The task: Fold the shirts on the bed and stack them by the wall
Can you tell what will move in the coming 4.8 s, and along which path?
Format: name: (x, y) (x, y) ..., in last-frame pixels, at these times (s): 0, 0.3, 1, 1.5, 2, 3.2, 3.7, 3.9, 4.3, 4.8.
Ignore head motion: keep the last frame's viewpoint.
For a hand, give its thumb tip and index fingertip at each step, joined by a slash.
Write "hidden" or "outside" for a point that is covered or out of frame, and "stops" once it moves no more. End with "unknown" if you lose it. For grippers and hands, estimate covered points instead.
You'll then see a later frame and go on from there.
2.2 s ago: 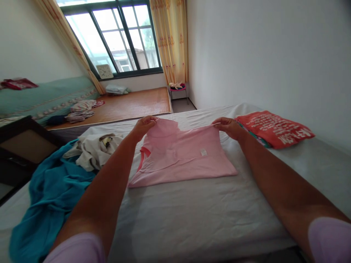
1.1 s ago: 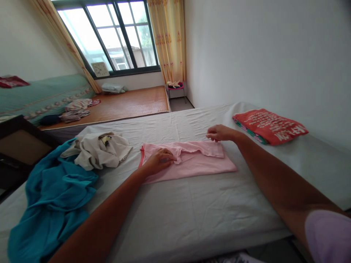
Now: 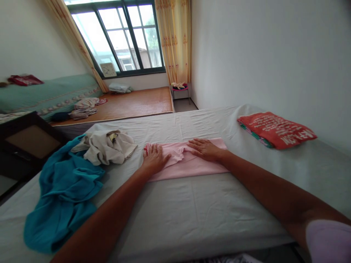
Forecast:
pink T-shirt: (186, 159) (188, 160) (177, 166) (147, 172) (155, 167) (172, 159) (228, 111) (249, 117) (270, 124) (275, 126)
white T-shirt with panda print: (107, 147) (107, 147) (107, 147) (107, 147) (107, 147) (107, 147) (107, 147) (107, 147) (107, 147) (115, 147)
left hand: (169, 156)/(161, 146) (165, 154)/(157, 146) (160, 151)/(164, 149) (138, 139)/(142, 141) (161, 152)/(164, 146) (163, 149)/(167, 146) (165, 151)/(168, 149) (166, 152)/(169, 150) (167, 155)/(170, 152) (112, 146)/(104, 139)
right hand: (191, 153)/(187, 145) (203, 144)/(200, 139) (210, 148)/(212, 141) (146, 145)/(152, 136) (169, 159)/(165, 153) (184, 142)/(187, 137) (231, 105)/(228, 104) unknown

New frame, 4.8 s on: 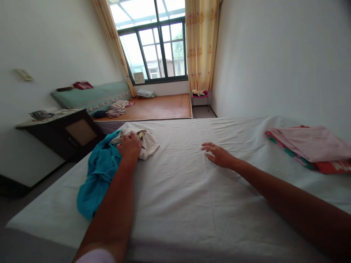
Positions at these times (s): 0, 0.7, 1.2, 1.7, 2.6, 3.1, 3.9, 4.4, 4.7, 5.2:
white T-shirt with panda print: (141, 143) (201, 149) (209, 138) (204, 144) (178, 151) (178, 170) (195, 145) (218, 127) (197, 149) (196, 149)
left hand: (141, 141)/(136, 135) (192, 158)/(195, 149) (173, 137)/(174, 138) (159, 134)/(159, 137) (137, 120)/(138, 115) (175, 145)/(175, 144) (178, 160)/(183, 159) (165, 132)/(165, 129) (162, 146)/(164, 143) (180, 158)/(193, 156)
right hand: (208, 155)/(201, 152) (215, 138)/(209, 140) (235, 122)/(228, 125) (227, 135)/(224, 135) (256, 109)/(255, 94) (207, 148)/(205, 142) (233, 125)/(233, 129) unknown

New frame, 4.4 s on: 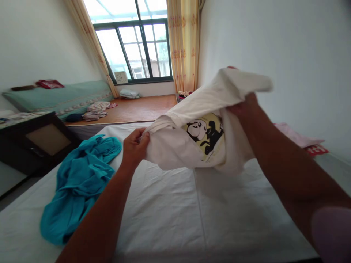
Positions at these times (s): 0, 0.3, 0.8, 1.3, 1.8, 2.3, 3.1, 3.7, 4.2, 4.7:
white T-shirt with panda print: (203, 128) (185, 150) (184, 151) (188, 138) (184, 147) (187, 144) (201, 158) (194, 98) (186, 146) (192, 154)
left hand: (149, 136)/(149, 132) (148, 150)/(150, 146) (167, 161)/(180, 158) (163, 146)/(164, 143) (179, 171)/(182, 158) (166, 157)/(167, 153) (148, 193)/(158, 182) unknown

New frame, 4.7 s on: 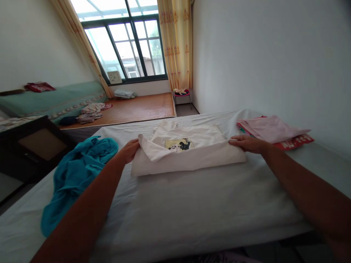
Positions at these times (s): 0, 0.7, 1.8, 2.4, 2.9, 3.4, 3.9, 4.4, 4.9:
white T-shirt with panda print: (186, 150) (189, 151) (186, 152) (187, 150) (191, 151) (190, 152) (192, 155) (189, 149) (190, 155)
left hand: (148, 142)/(149, 146) (139, 174)/(145, 171) (153, 144)/(152, 139) (159, 151)/(163, 147) (161, 153)/(160, 145) (156, 141)/(157, 142) (163, 128)/(158, 126) (155, 122)/(154, 122) (149, 159)/(152, 158)
right hand: (229, 144)/(226, 147) (239, 161)/(239, 162) (175, 146)/(174, 143) (167, 160)/(161, 154) (184, 146)/(183, 140) (218, 129)/(217, 125) (214, 127)/(214, 126) (218, 122)/(218, 121) (226, 144)/(229, 147)

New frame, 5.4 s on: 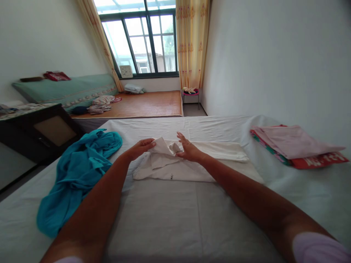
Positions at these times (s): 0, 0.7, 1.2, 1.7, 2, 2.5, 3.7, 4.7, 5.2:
white T-shirt with panda print: (196, 161) (200, 161) (201, 161) (199, 161) (196, 162) (171, 161) (171, 160) (235, 109) (297, 143)
left hand: (155, 144)/(157, 146) (160, 146)/(165, 141) (166, 151)/(165, 144) (165, 152)/(166, 145) (159, 148)/(162, 146) (145, 141)/(149, 140) (157, 150)/(159, 144) (154, 147)/(156, 146) (155, 149)/(156, 145)
right hand: (177, 157)/(175, 135) (177, 152)/(173, 145) (178, 169)/(175, 155) (241, 153)/(242, 153) (235, 159)/(246, 164) (175, 142)/(181, 142) (187, 153)/(191, 142) (246, 99)/(247, 96) (346, 153)/outside

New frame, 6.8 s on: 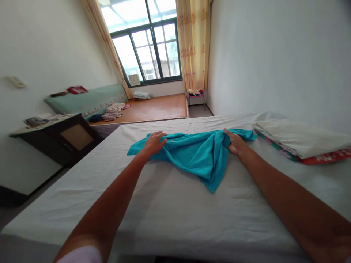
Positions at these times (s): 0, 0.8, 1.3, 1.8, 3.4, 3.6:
turquoise shirt: (195, 153) (181, 165) (178, 155) (178, 159) (182, 165) (184, 148)
left hand: (168, 141)/(169, 136) (154, 144)/(153, 143) (149, 119)/(147, 111) (141, 150)/(138, 145) (115, 180)/(120, 179) (135, 142)/(136, 142)

